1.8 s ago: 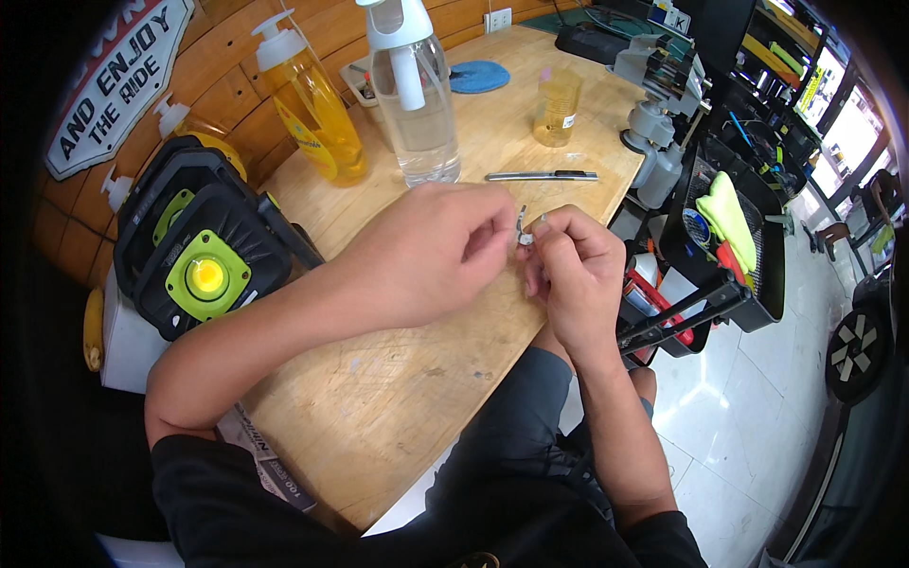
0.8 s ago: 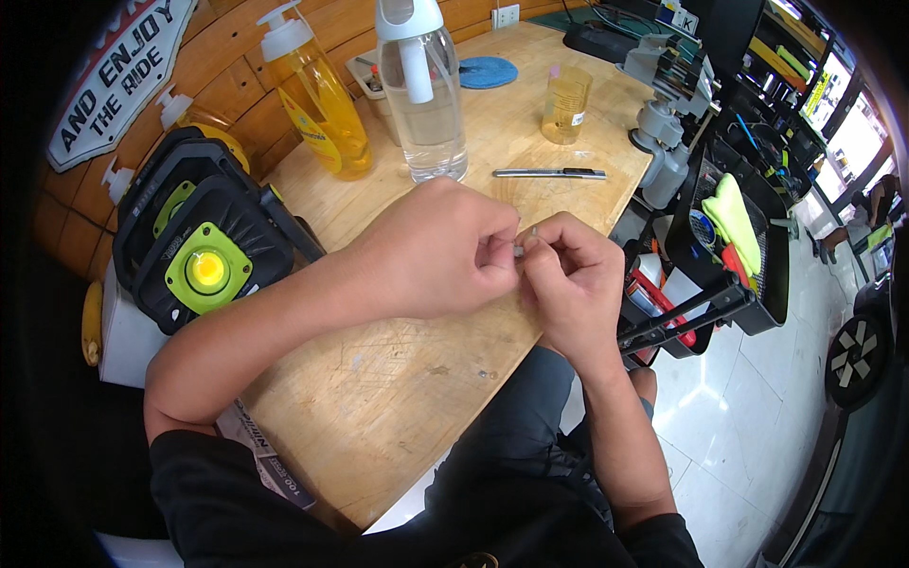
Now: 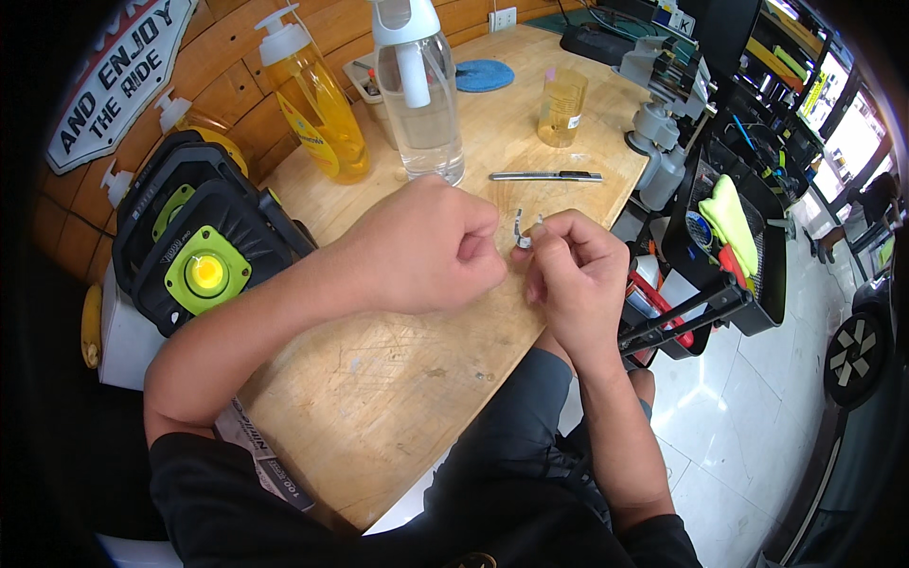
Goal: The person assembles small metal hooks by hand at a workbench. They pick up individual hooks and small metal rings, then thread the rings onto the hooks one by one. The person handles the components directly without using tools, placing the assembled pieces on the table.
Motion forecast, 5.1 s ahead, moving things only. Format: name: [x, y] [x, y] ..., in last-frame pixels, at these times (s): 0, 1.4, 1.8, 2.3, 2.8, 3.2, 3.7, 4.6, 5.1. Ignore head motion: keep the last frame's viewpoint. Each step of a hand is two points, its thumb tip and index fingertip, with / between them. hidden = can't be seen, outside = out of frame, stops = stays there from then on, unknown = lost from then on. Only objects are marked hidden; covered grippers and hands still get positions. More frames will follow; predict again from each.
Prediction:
small curved silver metal piece: [523, 234] [531, 214] [523, 219] [519, 214] [514, 211] [521, 211] [515, 205] [522, 206] [528, 223]
left hand: [479, 263]/[461, 261] [531, 225]/[516, 221] [521, 220]/[514, 218] [516, 202]/[516, 212] [501, 183]/[510, 182] [510, 186]/[537, 177] [502, 184]/[542, 205] [508, 200]/[530, 207] [518, 212]/[551, 218]
right hand: [535, 231]/[529, 245] [537, 224]/[518, 240] [543, 217]/[535, 221] [540, 215]/[543, 199] [523, 217]/[527, 195] [527, 215]/[529, 192] [532, 210]/[534, 190] [536, 223]/[539, 211] [537, 227]/[544, 217]

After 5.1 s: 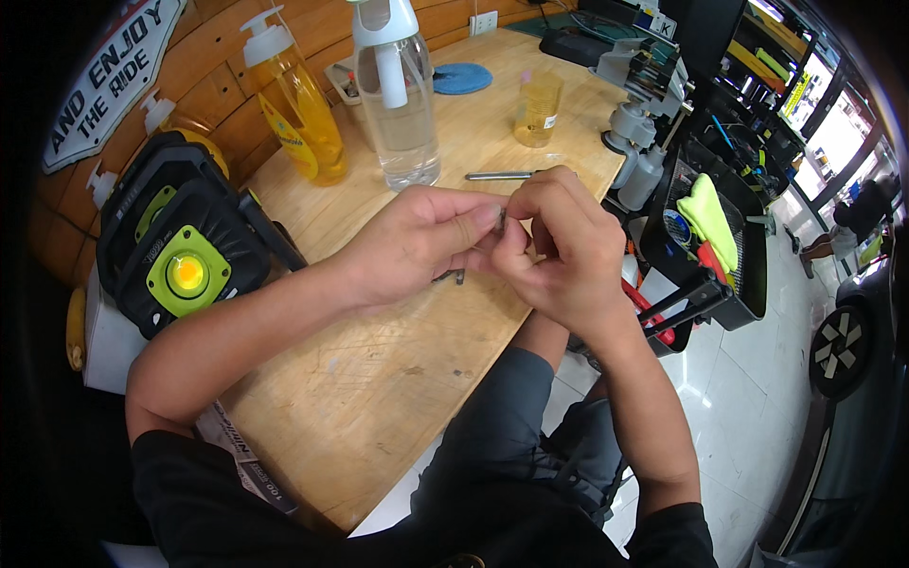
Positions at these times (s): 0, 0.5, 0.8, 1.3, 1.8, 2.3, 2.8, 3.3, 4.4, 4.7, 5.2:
left hand: [492, 209]/[525, 215] [487, 201]/[524, 207] [483, 199]/[514, 218] [485, 205]/[522, 224] [481, 198]/[521, 219] [475, 193]/[521, 223] [472, 203]/[515, 222] [480, 199]/[508, 226] [469, 230]/[476, 214] [459, 237]/[461, 222] [462, 236]/[466, 223]
right hand: [511, 224]/[517, 214] [520, 228]/[518, 206] [520, 223]/[512, 198] [520, 219]/[510, 205] [515, 211]/[508, 197] [514, 217]/[503, 198] [509, 217]/[501, 204] [511, 214]/[505, 198] [509, 203]/[509, 217] stops

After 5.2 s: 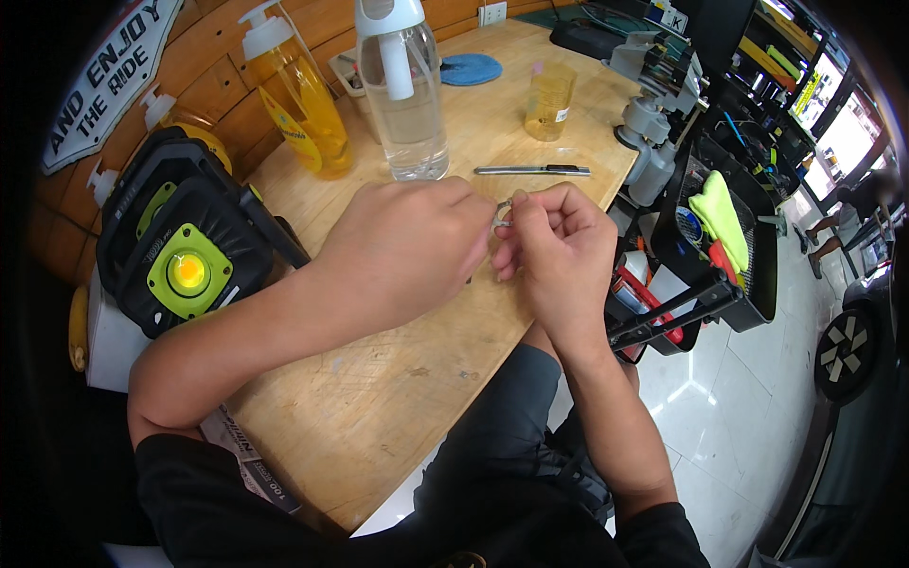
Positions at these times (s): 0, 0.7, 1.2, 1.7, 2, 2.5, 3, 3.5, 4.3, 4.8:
small curved silver metal piece: [501, 214] [493, 211] [495, 209] [492, 219] [491, 219] [489, 219] [509, 191] [504, 206] [503, 220] [513, 217]
left hand: [472, 232]/[476, 219] [462, 222]/[468, 209] [467, 185]/[479, 169] [464, 224]/[462, 216] [473, 235]/[463, 224] [465, 204]/[466, 194] [503, 204]/[521, 183] [502, 220]/[515, 199] [505, 234]/[515, 209] [510, 234]/[520, 204]
right hand: [517, 194]/[516, 214] [508, 202]/[510, 221] [516, 201]/[513, 214] [505, 207]/[506, 223] [508, 201]/[509, 220] [510, 206]/[508, 223] [534, 181]/[514, 195] [523, 205]/[521, 195] [519, 229]/[512, 200] [530, 226]/[527, 207]

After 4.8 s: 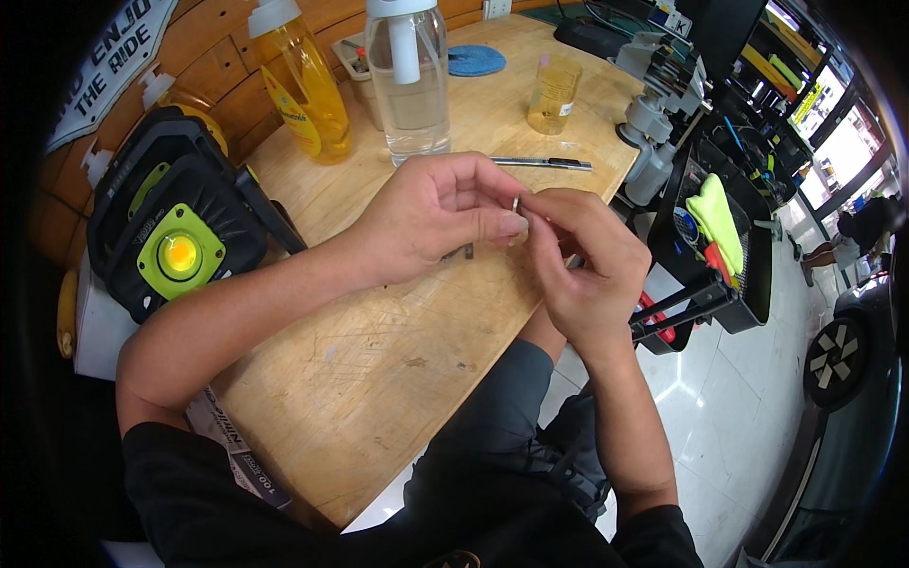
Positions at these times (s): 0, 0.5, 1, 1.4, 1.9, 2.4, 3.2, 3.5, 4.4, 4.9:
small curved silver metal piece: [516, 207] [518, 226] [517, 231] [531, 219] [532, 218] [522, 207] [529, 225] [531, 238] [525, 240] [533, 236]
left hand: [512, 224]/[523, 195] [511, 244]/[519, 222] [513, 251]/[522, 233] [526, 235]/[538, 232] [523, 233]/[544, 220] [513, 223]/[537, 202] [519, 248]/[533, 219] [519, 261]/[534, 229] [499, 257]/[526, 225] [514, 261]/[543, 219]
right hand: [532, 217]/[530, 198] [534, 230]/[535, 216] [529, 235]/[531, 218] [536, 223]/[546, 207] [544, 213]/[552, 202] [546, 196]/[553, 175] [553, 232]/[549, 218] [551, 250]/[553, 235] [529, 251]/[540, 245] [539, 248]/[550, 241]

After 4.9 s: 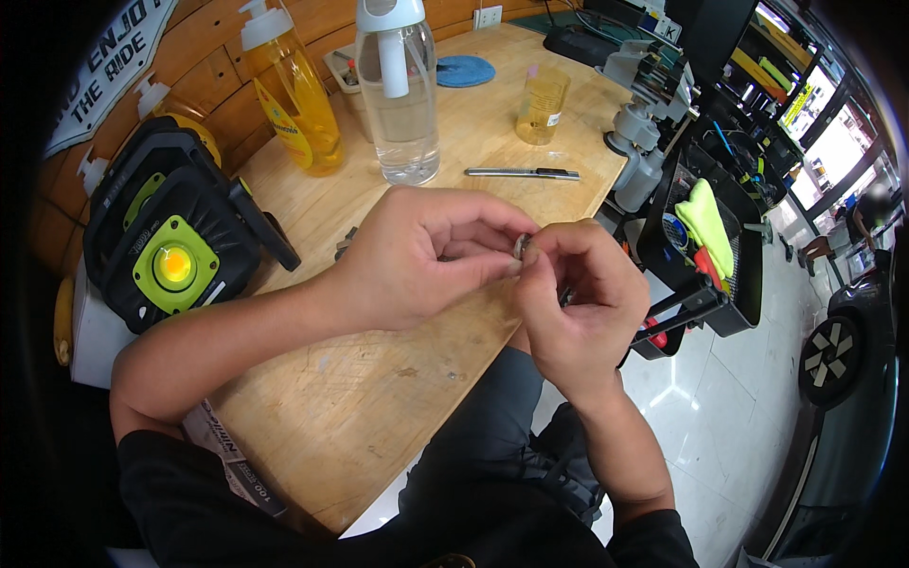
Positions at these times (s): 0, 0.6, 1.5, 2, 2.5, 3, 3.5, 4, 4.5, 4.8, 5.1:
small curved silver metal piece: [520, 247] [528, 262] [521, 265] [524, 250] [516, 231] [517, 228] [501, 186] [476, 157] [482, 184] [479, 176] [488, 182]
left hand: [502, 271]/[529, 230] [503, 276]/[536, 240] [504, 283]/[522, 255] [503, 270]/[522, 241] [505, 256]/[526, 219] [507, 246]/[526, 213] [495, 204]/[516, 187] [464, 166]/[490, 159] [468, 185]/[482, 192] [471, 175]/[476, 189] [477, 192]/[477, 198]
right hand: [526, 259]/[537, 251] [535, 270]/[543, 259] [537, 279]/[540, 268] [535, 259]/[540, 250] [530, 237]/[537, 231] [529, 235]/[538, 232] [544, 211]/[555, 205] [507, 186]/[515, 201] [508, 183]/[495, 174] [504, 200]/[486, 203] [505, 197]/[488, 197]

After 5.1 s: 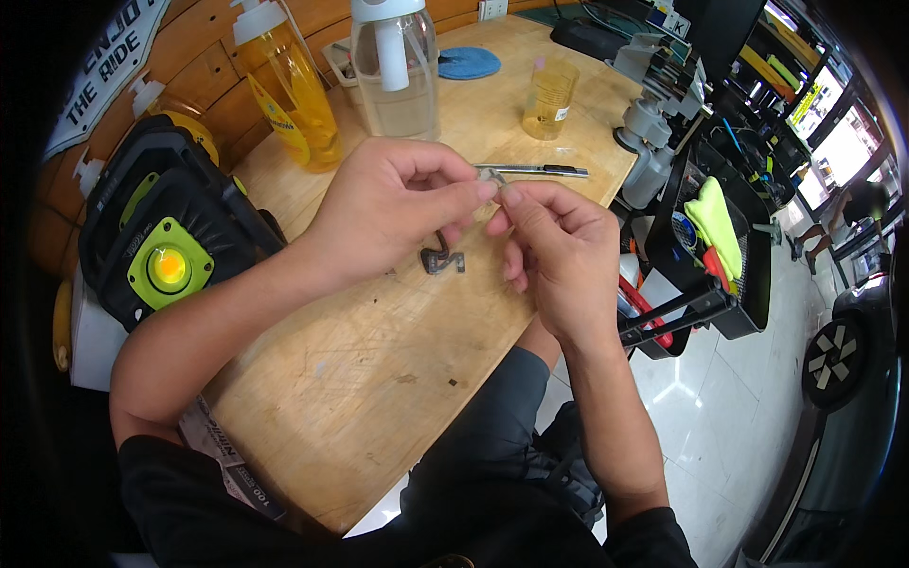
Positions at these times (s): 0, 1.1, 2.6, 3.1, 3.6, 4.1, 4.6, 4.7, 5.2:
small curved silver metal piece: [493, 180] [493, 188] [492, 207] [497, 203] [495, 210] [493, 207] [494, 211] stops
left hand: [481, 191]/[481, 197] [483, 193]/[486, 208] [486, 222]/[472, 235] [492, 218]/[475, 236] [488, 227]/[478, 244] [486, 222]/[473, 233] [488, 229]/[477, 241] stops
right hand: [511, 196]/[493, 196] [511, 209]/[492, 210] [509, 214]/[499, 231] [528, 194]/[507, 215] [510, 207]/[498, 216] [504, 208]/[506, 212] [504, 215]/[513, 217] stops

